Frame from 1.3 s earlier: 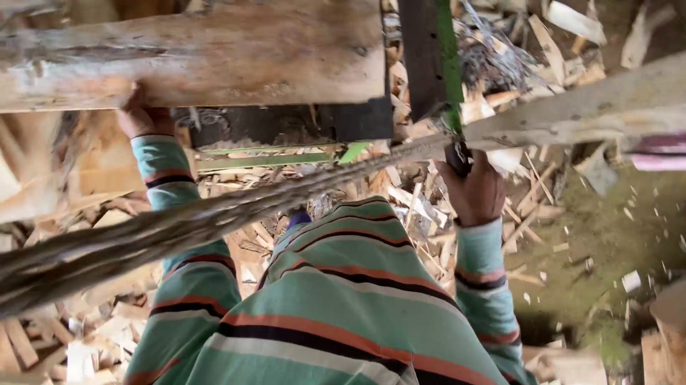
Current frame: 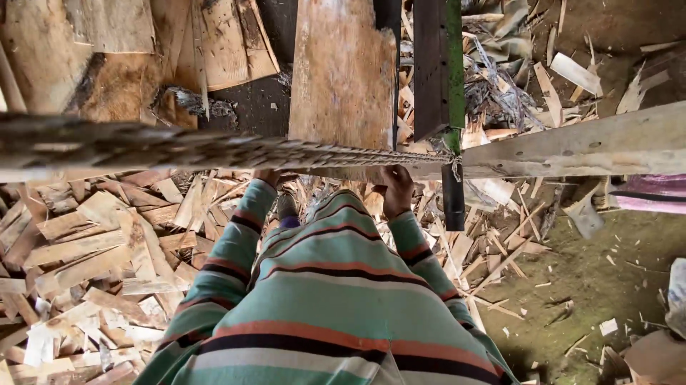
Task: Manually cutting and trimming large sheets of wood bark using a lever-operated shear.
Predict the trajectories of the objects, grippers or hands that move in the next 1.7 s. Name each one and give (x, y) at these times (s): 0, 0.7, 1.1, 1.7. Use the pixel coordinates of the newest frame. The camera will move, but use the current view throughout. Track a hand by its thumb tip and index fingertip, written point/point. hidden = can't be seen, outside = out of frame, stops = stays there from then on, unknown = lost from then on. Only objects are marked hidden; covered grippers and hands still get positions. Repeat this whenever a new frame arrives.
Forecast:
large brown wood bark sheet: (343, 70) (350, 79) (353, 76) (357, 75)
green shear lever with dark blade and black handle: (442, 86) (431, 95) (434, 86) (447, 85)
left hand: (292, 163)/(301, 156) (325, 151)/(327, 147) (333, 149)/(330, 146) (332, 119)/(325, 120)
right hand: (386, 169)/(385, 166) (429, 193)/(433, 184) (432, 195)/(439, 177) (444, 189)/(453, 172)

